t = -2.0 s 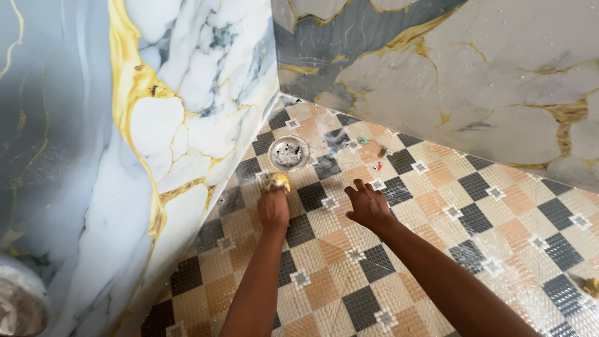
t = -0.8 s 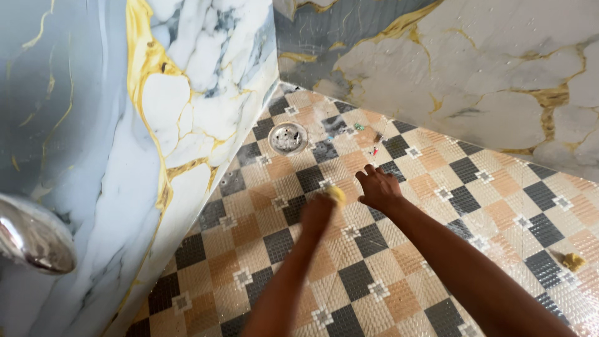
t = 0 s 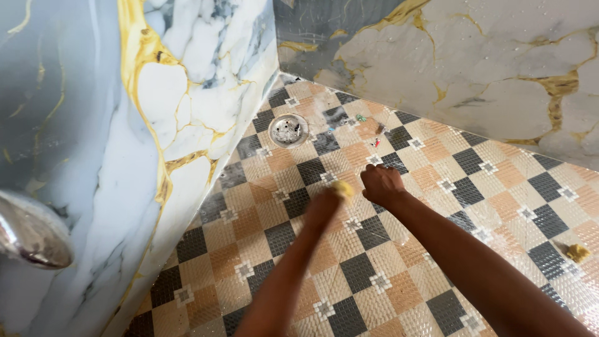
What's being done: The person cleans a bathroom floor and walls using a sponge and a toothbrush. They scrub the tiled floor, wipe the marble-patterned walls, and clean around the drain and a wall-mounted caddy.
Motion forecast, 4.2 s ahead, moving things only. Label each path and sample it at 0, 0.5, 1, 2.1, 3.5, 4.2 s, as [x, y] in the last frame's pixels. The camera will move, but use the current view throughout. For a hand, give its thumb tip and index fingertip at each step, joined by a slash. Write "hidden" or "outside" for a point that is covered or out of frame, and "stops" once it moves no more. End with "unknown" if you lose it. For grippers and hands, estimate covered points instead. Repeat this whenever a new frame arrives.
small yellow sponge: [343, 190] [303, 169] [335, 184] [307, 174] [296, 159] [314, 179]
left hand: [325, 197]/[325, 192] [309, 178]/[308, 175] [330, 196]/[333, 196] [305, 193]/[309, 179] [302, 170]/[300, 167] [319, 193]/[320, 173]
right hand: [368, 192]/[370, 181] [378, 195]/[379, 170] [388, 199]/[389, 191] [352, 214]/[359, 189] [355, 210]/[364, 188] [352, 209]/[359, 187]

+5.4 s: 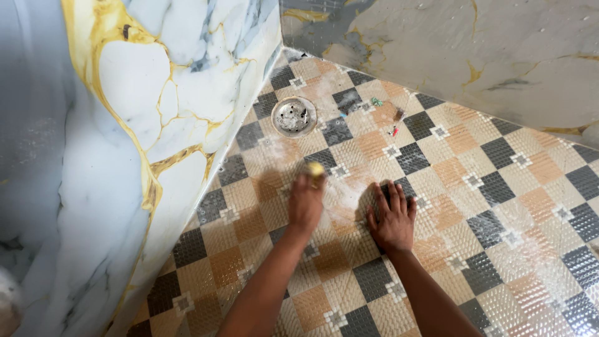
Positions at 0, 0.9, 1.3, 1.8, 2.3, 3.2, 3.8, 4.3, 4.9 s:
small yellow sponge: [315, 170] [313, 169] [346, 188] [344, 195] [339, 190] [322, 178] [359, 190] [348, 193] [359, 205]
left hand: [322, 187]/[319, 175] [322, 181]/[320, 176] [335, 190]/[337, 185] [341, 201]/[339, 197] [342, 200]/[341, 198] [319, 188]/[322, 187] [352, 200]/[366, 194] [351, 205]/[348, 202] [359, 217]/[358, 219]
right hand: [370, 208]/[377, 183] [363, 215]/[370, 194] [358, 220]/[371, 200] [357, 227]/[372, 200] [363, 226]/[383, 197] [363, 232]/[381, 197] stops

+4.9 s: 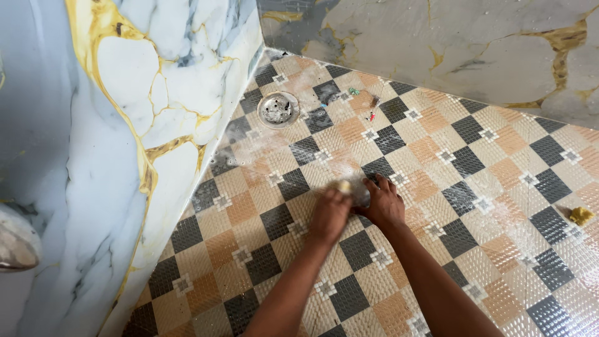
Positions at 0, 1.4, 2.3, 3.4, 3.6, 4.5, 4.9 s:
small yellow sponge: [344, 187] [342, 176] outside outside outside outside outside
left hand: [344, 198]/[344, 201] [336, 189]/[341, 173] [527, 1]/outside outside outside outside outside
right hand: [349, 213]/[366, 180] [365, 203]/[369, 179] outside outside outside outside outside

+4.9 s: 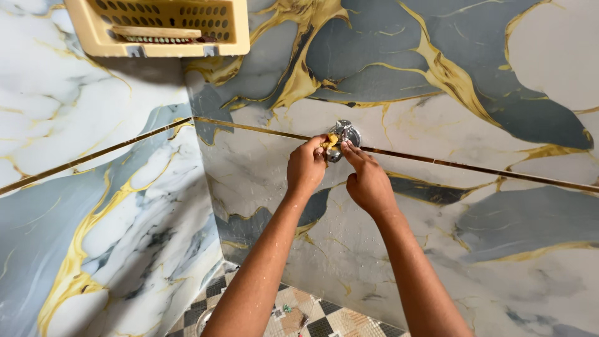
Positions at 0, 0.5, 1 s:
left hand: [321, 149]/[325, 134] [321, 147]/[329, 141] [325, 150]/[335, 142]

